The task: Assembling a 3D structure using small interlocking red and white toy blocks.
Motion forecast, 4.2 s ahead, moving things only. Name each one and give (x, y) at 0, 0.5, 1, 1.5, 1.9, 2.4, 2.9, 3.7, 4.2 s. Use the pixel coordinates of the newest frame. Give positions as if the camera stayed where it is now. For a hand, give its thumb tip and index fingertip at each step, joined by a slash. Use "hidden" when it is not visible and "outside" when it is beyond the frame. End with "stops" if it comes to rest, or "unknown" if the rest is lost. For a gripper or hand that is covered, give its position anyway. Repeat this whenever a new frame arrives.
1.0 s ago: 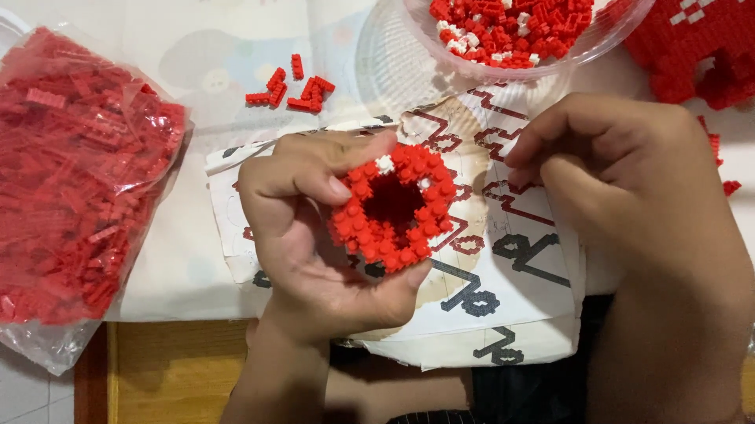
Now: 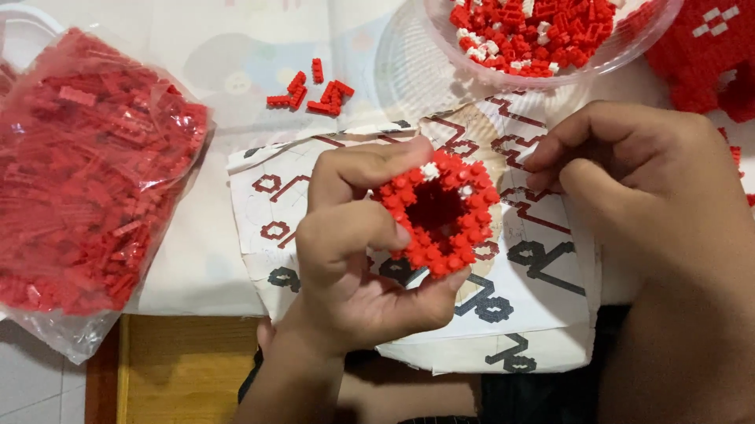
hollow red and white block structure: (436, 212) (430, 208) (424, 200) (414, 188) (418, 190) (403, 189) stops
left hand: (461, 270)/(397, 231) (455, 262)/(415, 254) (447, 261)/(416, 259) (438, 251)/(407, 238) (440, 246)/(407, 225) (414, 249)/(345, 194) (409, 253)/(343, 200) (413, 253)/(348, 200) (411, 245)/(346, 191)
right hand: (587, 182)/(535, 168) (582, 178)/(536, 164) (582, 176)/(534, 166) (590, 158)/(566, 150) (602, 24)/(581, 26) (517, 39)/(493, 58) (487, 29)/(474, 32) (491, 34)/(494, 44) (584, 105)/(582, 122)

